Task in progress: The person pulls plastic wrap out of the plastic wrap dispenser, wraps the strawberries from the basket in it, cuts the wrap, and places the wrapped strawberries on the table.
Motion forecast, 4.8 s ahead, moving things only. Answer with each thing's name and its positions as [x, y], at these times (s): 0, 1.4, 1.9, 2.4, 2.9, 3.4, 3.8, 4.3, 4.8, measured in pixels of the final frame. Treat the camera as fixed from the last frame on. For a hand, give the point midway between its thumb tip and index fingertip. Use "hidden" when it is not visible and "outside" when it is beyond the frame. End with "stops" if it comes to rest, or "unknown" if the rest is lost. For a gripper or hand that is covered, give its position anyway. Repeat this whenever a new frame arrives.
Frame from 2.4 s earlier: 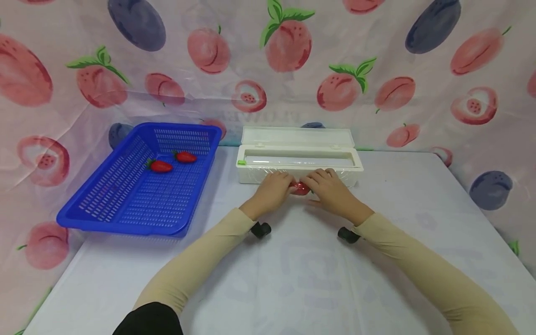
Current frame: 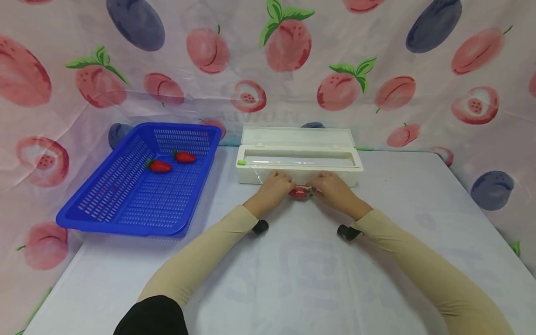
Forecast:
clear plastic wrap sheet: [301, 181] [295, 185] [273, 191] stops
left hand: [292, 190] [280, 188] [246, 163] [250, 165] stops
right hand: [311, 190] [311, 190] [293, 175] [254, 169] [250, 170] [250, 168] [251, 167] [265, 167] [267, 164]

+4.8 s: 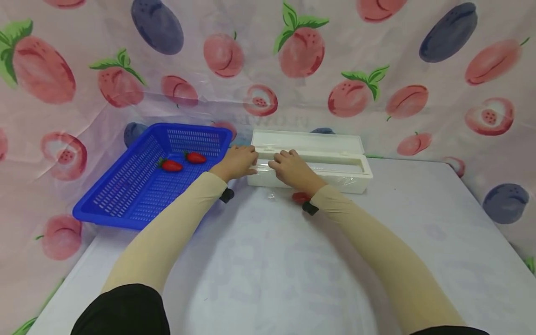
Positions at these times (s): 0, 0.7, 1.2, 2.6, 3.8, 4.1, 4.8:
clear plastic wrap sheet: [286, 190] [286, 190] [286, 190] [286, 190] [300, 187] [292, 187] [296, 191]
left hand: [257, 170] [258, 169] [258, 169] [258, 169] [255, 167] [253, 167] [283, 196]
right hand: [276, 168] [307, 170] [328, 173] [364, 177] [314, 196] [301, 197] [305, 202]

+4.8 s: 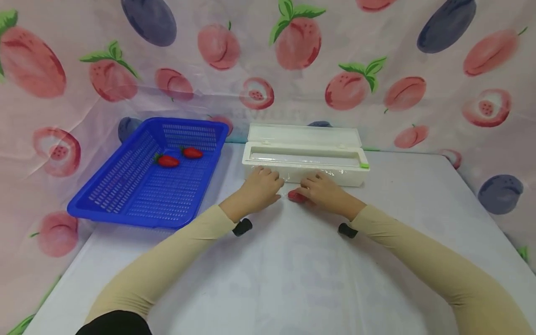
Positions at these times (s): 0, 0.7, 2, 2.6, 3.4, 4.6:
red strawberry: [296, 196] [303, 199] [301, 211] stops
clear plastic wrap sheet: [292, 186] [302, 185] [300, 196] [301, 200] [302, 202] [302, 206]
left hand: [280, 190] [296, 196] [285, 210] [294, 209] [297, 204] [298, 209]
right hand: [303, 196] [306, 200] [304, 213] [305, 209] stops

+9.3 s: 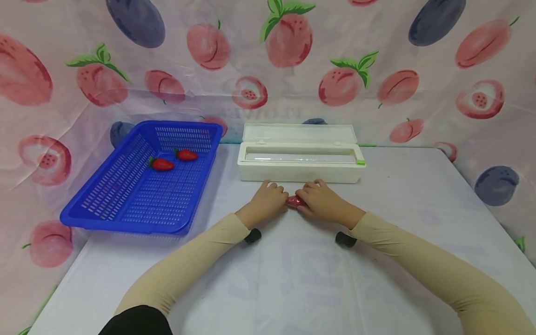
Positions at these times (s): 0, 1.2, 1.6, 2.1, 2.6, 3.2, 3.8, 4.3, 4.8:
right hand: [299, 202] [299, 202] [300, 202] [300, 203] [299, 203] [299, 201] [309, 205] [311, 208] [315, 206]

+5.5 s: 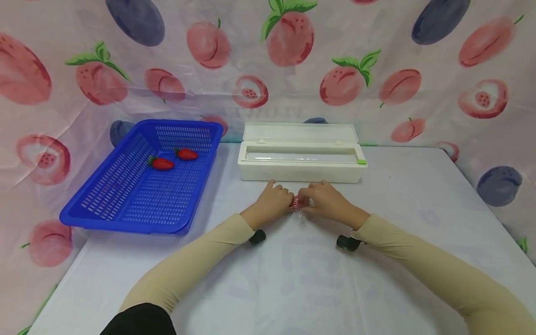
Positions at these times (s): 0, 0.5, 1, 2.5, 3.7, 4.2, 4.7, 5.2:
red strawberry: [297, 203] [300, 203] [302, 204] [299, 204] [319, 202] [373, 197] [411, 205] [415, 207]
clear plastic wrap sheet: [297, 205] [298, 205] [300, 205] [299, 206] [319, 202] [373, 197] [411, 205] [415, 207]
left hand: [292, 204] [297, 212] [296, 204] [297, 207] [309, 197] [362, 197] [402, 204] [405, 202]
right hand: [302, 207] [301, 205] [303, 207] [300, 208] [316, 206] [378, 196] [419, 207] [422, 204]

